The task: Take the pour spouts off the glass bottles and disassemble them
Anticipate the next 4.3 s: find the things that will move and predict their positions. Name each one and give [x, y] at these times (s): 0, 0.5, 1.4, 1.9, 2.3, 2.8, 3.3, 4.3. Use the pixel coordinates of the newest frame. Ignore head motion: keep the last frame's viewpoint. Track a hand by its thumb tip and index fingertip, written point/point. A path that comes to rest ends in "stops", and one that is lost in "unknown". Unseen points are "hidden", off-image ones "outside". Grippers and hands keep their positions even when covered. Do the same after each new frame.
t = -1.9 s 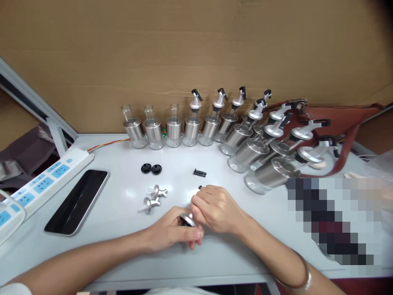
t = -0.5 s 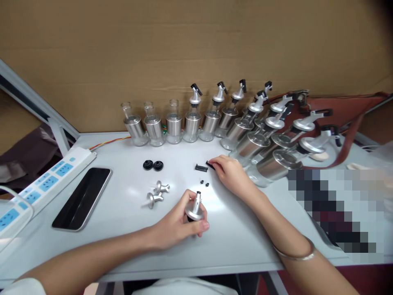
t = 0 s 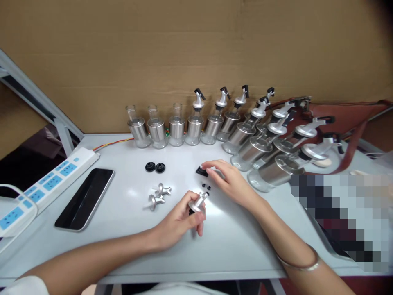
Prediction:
silver pour spout body: [198, 204] [197, 200] [198, 204] [197, 200] [194, 196] [195, 196] [196, 197] [198, 198]
tiny black spout cap: [208, 193] hidden hidden [225, 164] [212, 172] [212, 177] [208, 182] [207, 184]
left hand: [206, 211]/[201, 210] [192, 199]/[202, 205] [195, 198]/[200, 211] [193, 195]/[196, 206] [191, 192]/[196, 201] [191, 192]/[197, 202] [192, 193]/[197, 203] [196, 194]/[198, 205]
right hand: [209, 171]/[201, 170] [202, 182]/[205, 197] [204, 183]/[212, 202] [232, 161]/[232, 167] [216, 172]/[212, 176] [215, 177]/[214, 180] [213, 181]/[208, 184] [210, 188]/[202, 183]

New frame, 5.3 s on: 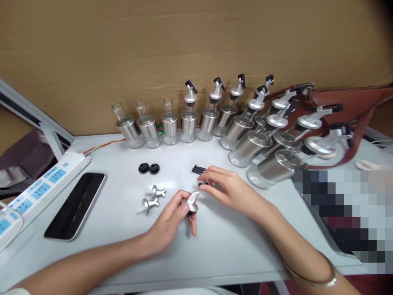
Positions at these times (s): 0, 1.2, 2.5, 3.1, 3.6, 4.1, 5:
silver pour spout body: [192, 202] [191, 217] [164, 192] [173, 187] [175, 188] [176, 189] [173, 191]
black rubber stopper: [190, 213] [184, 219] [166, 150] [167, 157] [167, 148] [168, 149] [148, 164]
left hand: [191, 200]/[193, 209] [186, 219]/[181, 217] [145, 153]/[152, 151] [166, 164]/[169, 155] [168, 167]/[171, 155] [169, 163]/[170, 154] [145, 170]/[155, 165]
right hand: [200, 187]/[198, 187] [197, 221]/[201, 225] [178, 192]/[173, 191] [186, 188]/[181, 187] [188, 189]/[183, 188] [190, 191]/[183, 189] [184, 195]/[181, 195]

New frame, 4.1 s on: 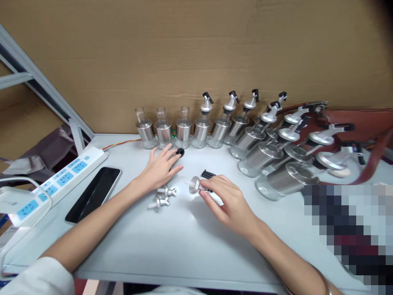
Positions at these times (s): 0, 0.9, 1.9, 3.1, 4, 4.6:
silver pour spout body: [196, 185] [191, 188] [178, 194] stops
black rubber stopper: [181, 152] [162, 164] [163, 158] hidden [162, 160] [162, 160]
glass bottle with steel sleeve: [201, 131] [201, 131] [201, 131] [199, 133] [212, 230] [210, 239]
silver pour spout body: [206, 105] [206, 105] [206, 105] [204, 106] [237, 211] [217, 204]
black spout lever: [209, 98] [209, 98] [209, 98] [207, 97] [251, 191] [215, 181]
left hand: [181, 165]/[182, 157] [157, 169]/[167, 166] [172, 172]/[170, 162] [170, 152]/[167, 142] [225, 268]/[213, 202] [222, 284]/[218, 228]
right hand: [203, 191]/[196, 189] [196, 196]/[193, 196] [184, 224]/[172, 210] [199, 111]/[210, 97] [235, 222]/[220, 197] [224, 211]/[204, 204]

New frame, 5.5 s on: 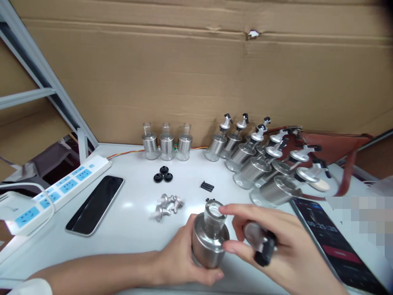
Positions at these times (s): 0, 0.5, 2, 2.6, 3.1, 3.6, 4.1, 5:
glass bottle with steel sleeve: [209, 239] [224, 181] [202, 146] stops
silver pour spout body: [257, 237] [294, 167] [210, 202] [205, 223] [200, 232] [200, 240] [200, 240] [200, 237]
black spout lever: [266, 248] [308, 170] [222, 194] [211, 213] [205, 220] [200, 225] hidden hidden
left hand: [223, 281]/[213, 226] [204, 246]/[203, 211] [205, 227]/[208, 217] [214, 237]/[210, 231] [221, 246]/[215, 246] [208, 253]/[197, 249] [208, 255]/[196, 249] [209, 249]/[204, 248]
right hand: [222, 238]/[223, 214] [247, 159]/[258, 156] [205, 184]/[206, 193] [199, 228]/[198, 225] [196, 232]/[190, 236] [196, 221]/[206, 230] [201, 218]/[205, 231] [197, 218]/[203, 229]

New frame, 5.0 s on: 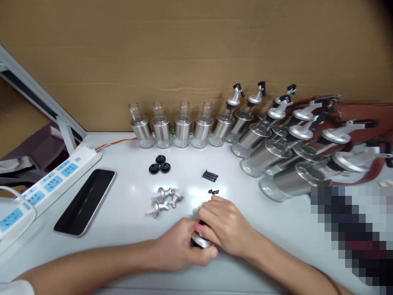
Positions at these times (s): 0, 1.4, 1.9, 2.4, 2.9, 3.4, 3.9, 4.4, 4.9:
silver pour spout body: [201, 239] [199, 238] [195, 239] [196, 238] [196, 238] [199, 246] [206, 276] [201, 248] [201, 249]
black spout lever: hidden [206, 226] [203, 227] [206, 227] [200, 221] [200, 225] [209, 221] [219, 167] [217, 170]
tiny black spout cap: hidden hidden hidden hidden hidden hidden [204, 259] [197, 227] [197, 228]
left hand: [212, 253]/[206, 251] [217, 263]/[205, 242] [218, 267]/[206, 250] [228, 277]/[204, 254] [209, 254]/[200, 254] [213, 261]/[197, 257] [217, 282]/[200, 274] [216, 270]/[203, 256] [217, 268]/[204, 256]
right hand: [197, 223]/[205, 229] [199, 248]/[210, 222] [200, 240]/[201, 220] [199, 239]/[203, 223] [195, 235]/[190, 207] [200, 229]/[193, 213] [220, 221]/[202, 229] [225, 171]/[219, 171] [226, 171]/[219, 175]

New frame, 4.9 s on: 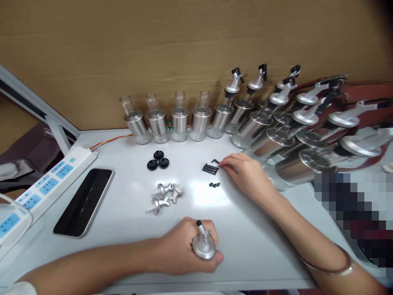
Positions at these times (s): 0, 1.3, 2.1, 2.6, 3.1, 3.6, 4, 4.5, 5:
silver pour spout body: [204, 243] [204, 244] [205, 234] [206, 219] [207, 225] [205, 217] [204, 215] [204, 213] [210, 223]
tiny black spout cap: [199, 223] [200, 225] [202, 216] [210, 200] [212, 204] [217, 174] [224, 172] [218, 178] [217, 180]
left hand: [220, 262]/[206, 250] [220, 263]/[207, 251] [232, 272]/[206, 226] [207, 230]/[219, 220] [227, 241]/[207, 220] [221, 232]/[208, 223] [218, 226]/[207, 224] [220, 226]/[208, 224] [227, 244]/[215, 225]
right hand: [226, 163]/[219, 168] [219, 174]/[207, 176] [210, 203]/[199, 205] [208, 198]/[209, 205] [207, 192]/[225, 210] [221, 175]/[215, 177] [225, 169]/[222, 171] [224, 178]/[215, 182] [226, 176]/[218, 182]

